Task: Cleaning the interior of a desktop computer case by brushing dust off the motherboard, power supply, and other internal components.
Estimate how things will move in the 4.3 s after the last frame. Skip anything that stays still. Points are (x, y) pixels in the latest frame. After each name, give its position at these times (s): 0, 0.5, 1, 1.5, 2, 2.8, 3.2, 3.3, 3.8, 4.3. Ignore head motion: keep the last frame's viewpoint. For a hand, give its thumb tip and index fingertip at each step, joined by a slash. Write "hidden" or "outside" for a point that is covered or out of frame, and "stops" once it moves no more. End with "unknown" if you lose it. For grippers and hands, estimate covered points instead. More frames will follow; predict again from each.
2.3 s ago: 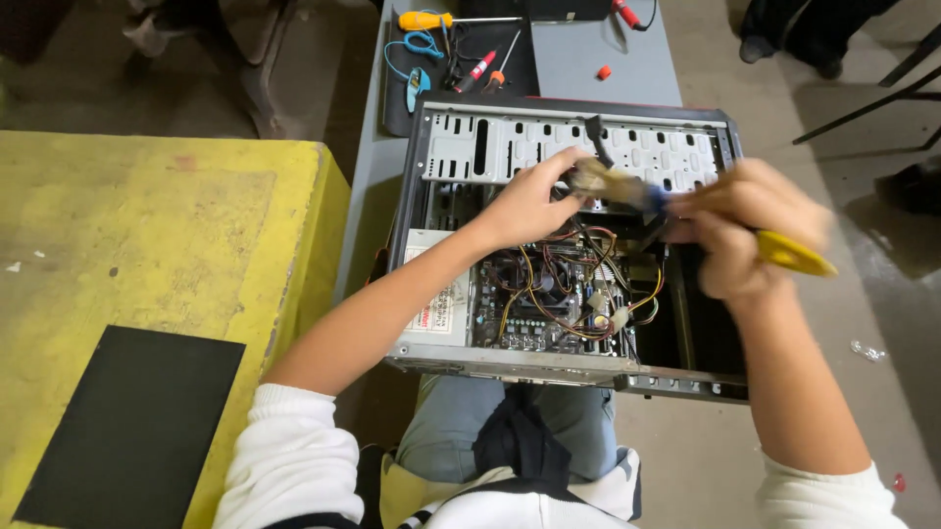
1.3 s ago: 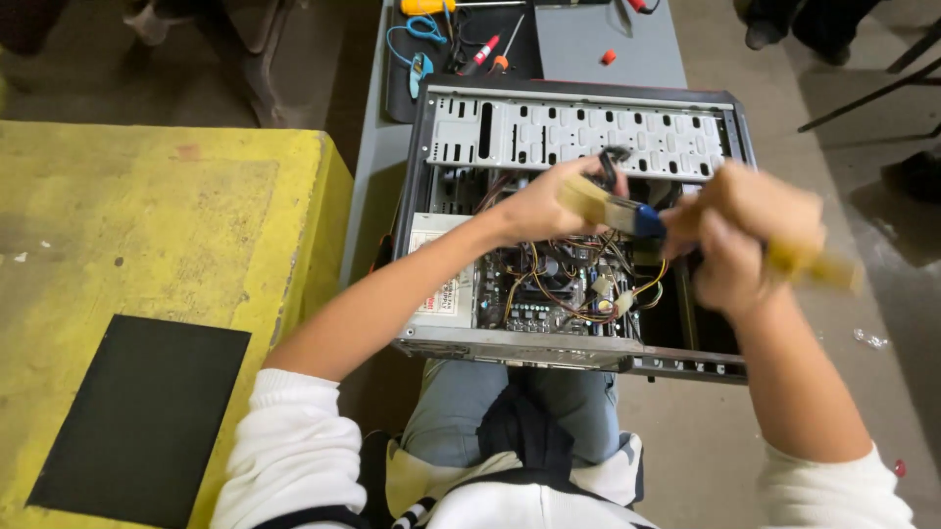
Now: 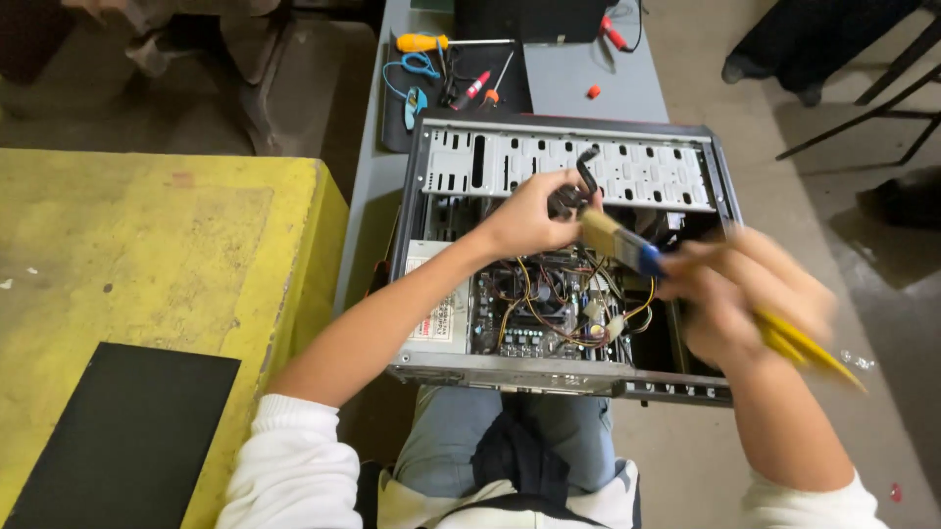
paintbrush with blue and yellow handle: (691, 279) (631, 230) (761, 260) (693, 225) (796, 281) (640, 284) (712, 316) (630, 328) (752, 284) (705, 286)
coiled black data cable: (573, 194) (569, 174) (568, 218) (586, 218) (585, 216) (549, 193) (553, 203) (549, 195) (534, 204) (522, 203)
left hand: (582, 229)/(597, 204) (589, 228)/(600, 191) (589, 251)/(580, 238) (591, 237)/(582, 237) (600, 225)/(593, 229) (551, 146)/(561, 181) (558, 149)/(562, 182) (559, 150)/(558, 181) (535, 168)/(526, 187) (535, 177)/(519, 199)
right hand: (696, 254)/(672, 272) (677, 249)/(669, 275) (755, 245)/(785, 265) (780, 227)/(733, 241) (857, 291)/(840, 281) (662, 296)/(626, 311) (714, 341)/(689, 332) (687, 358)/(684, 345) (747, 302)/(709, 314) (697, 302)/(678, 310)

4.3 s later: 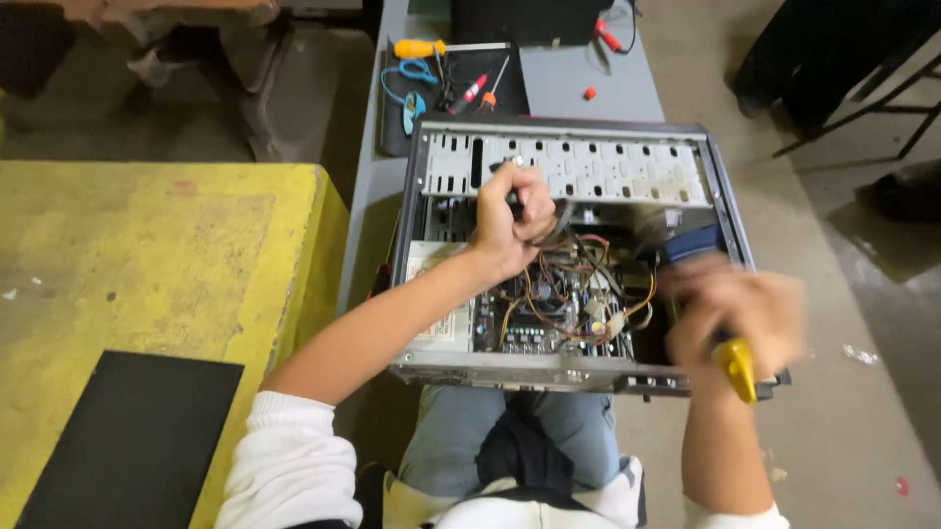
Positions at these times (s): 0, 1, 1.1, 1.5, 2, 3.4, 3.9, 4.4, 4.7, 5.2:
paintbrush with blue and yellow handle: (703, 287) (719, 242) (662, 255) (683, 249) (786, 436) (712, 273) (722, 239) (730, 208) (731, 218) (743, 281)
coiled black data cable: (520, 203) (533, 200) (542, 204) (597, 253) (599, 250) (556, 199) (558, 206) (575, 215) (572, 216) (558, 216)
left hand: (534, 176)/(518, 198) (554, 201)/(530, 219) (568, 206)/(541, 233) (639, 287)/(619, 285) (625, 271)/(627, 289) (596, 233)/(626, 186) (589, 240)/(610, 147) (592, 258)/(621, 157) (596, 263)/(625, 154) (587, 262)/(630, 156)
right hand: (695, 302)/(676, 310) (708, 238)/(694, 228) (672, 249)/(657, 231) (642, 253)/(647, 232) (801, 454)/(815, 453) (742, 279)/(725, 284) (723, 242)/(701, 262) (768, 252)/(752, 253) (805, 245)/(767, 247) (787, 282)/(728, 264)

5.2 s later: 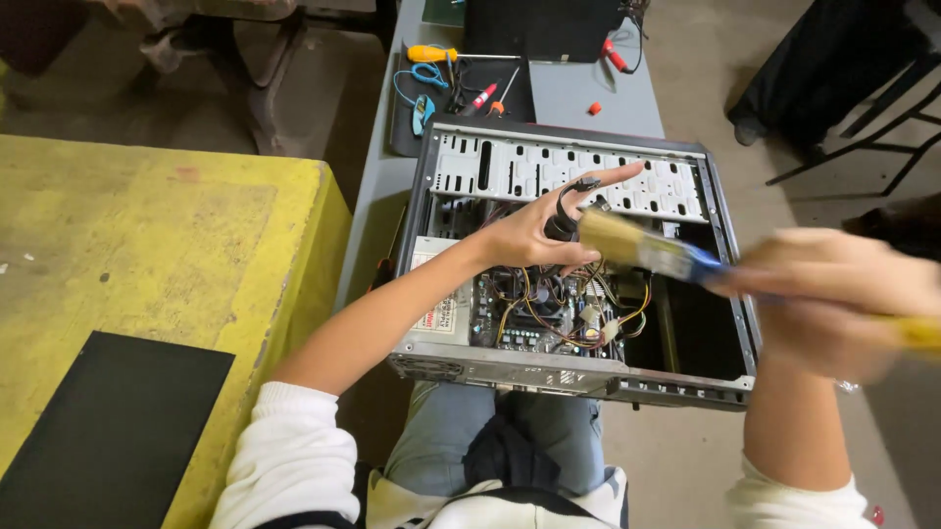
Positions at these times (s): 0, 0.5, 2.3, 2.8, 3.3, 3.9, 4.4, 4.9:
paintbrush with blue and yellow handle: (743, 284) (752, 286) hidden hidden (730, 334) (861, 404) (844, 388) (651, 288)
coiled black data cable: (565, 219) (580, 222) (386, 169) stops
left hand: (592, 263)/(636, 162) (596, 265)/(640, 172) (376, 144)/(394, 171) (367, 264)/(352, 254) (418, 278)/(407, 239) (372, 226)/(373, 209) (654, 207)/(653, 207) (651, 238)/(681, 229)
right hand: (785, 285)/(729, 268) (747, 292)/(746, 302) unknown

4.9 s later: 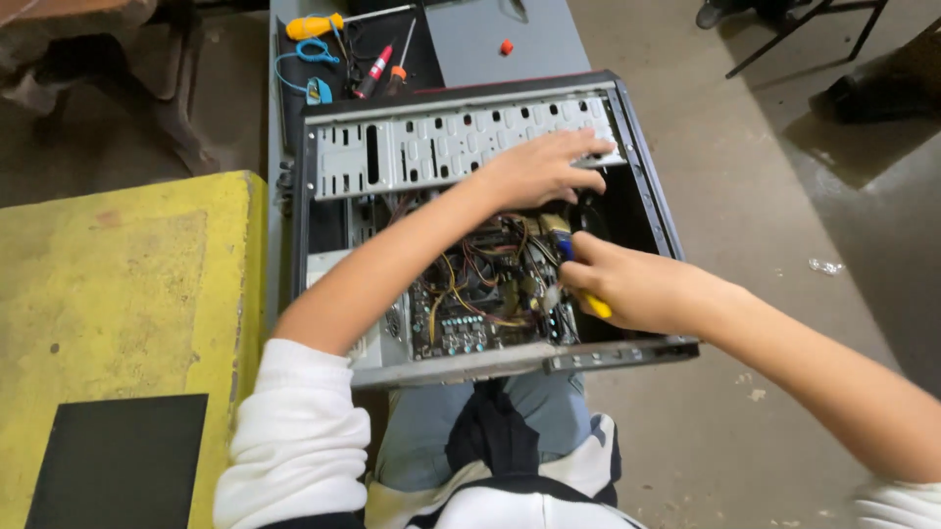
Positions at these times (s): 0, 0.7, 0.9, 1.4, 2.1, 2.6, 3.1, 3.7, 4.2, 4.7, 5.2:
paintbrush with blue and yellow handle: (570, 262) (544, 286) (544, 286) (551, 273) (505, 151) stops
bundle of coloured power wires with connectors: (522, 276) (522, 276) (522, 276) (522, 276) (522, 276) (553, 268) (558, 278) (555, 273) (551, 299) (529, 294) (530, 303)
left hand: (573, 199)/(599, 185) (592, 211)/(615, 188) (592, 207)/(616, 190) (597, 200)/(619, 178) outside (576, 216)/(620, 182) (591, 212)/(631, 187) (592, 208)/(610, 179) (591, 207)/(615, 176) (598, 208)/(633, 145) (466, 165)/(459, 106)
right hand: (590, 295)/(585, 282) (599, 283)/(613, 290) (590, 254)/(616, 260) (526, 280)/(551, 289) (515, 165)/(503, 132) (589, 276)/(607, 277) (600, 233)/(615, 237) (608, 231)/(608, 241) (611, 252)/(614, 272) (580, 288)/(608, 274) (578, 309)/(584, 313)

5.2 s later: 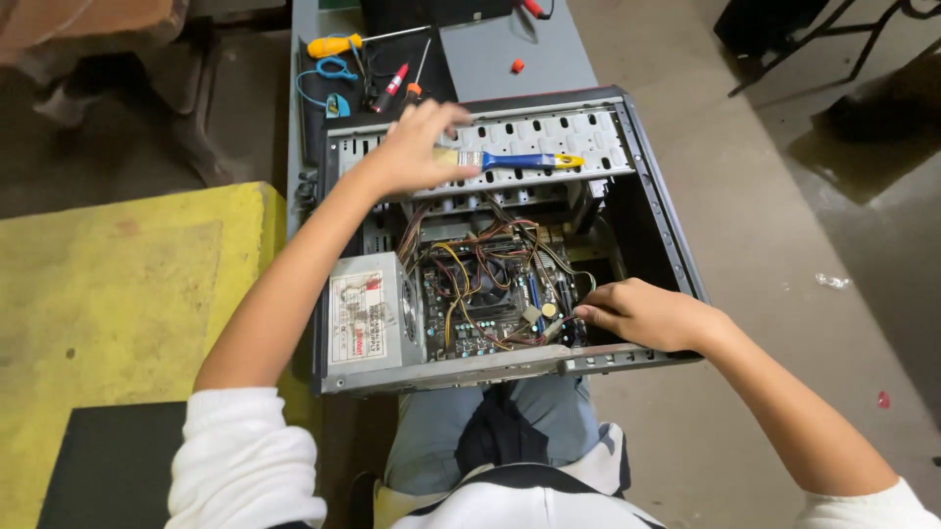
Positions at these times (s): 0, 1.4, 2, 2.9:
paintbrush with blue and yellow handle: (510, 160) (425, 115) (552, 102) (500, 109)
left hand: (477, 170)/(472, 114) (348, 100)/(339, 79) (346, 105)/(343, 82) (199, 295)/(183, 289)
right hand: (584, 311)/(589, 317) (413, 127)/(413, 134) (540, 105)/(548, 98) (488, 118)/(501, 100)

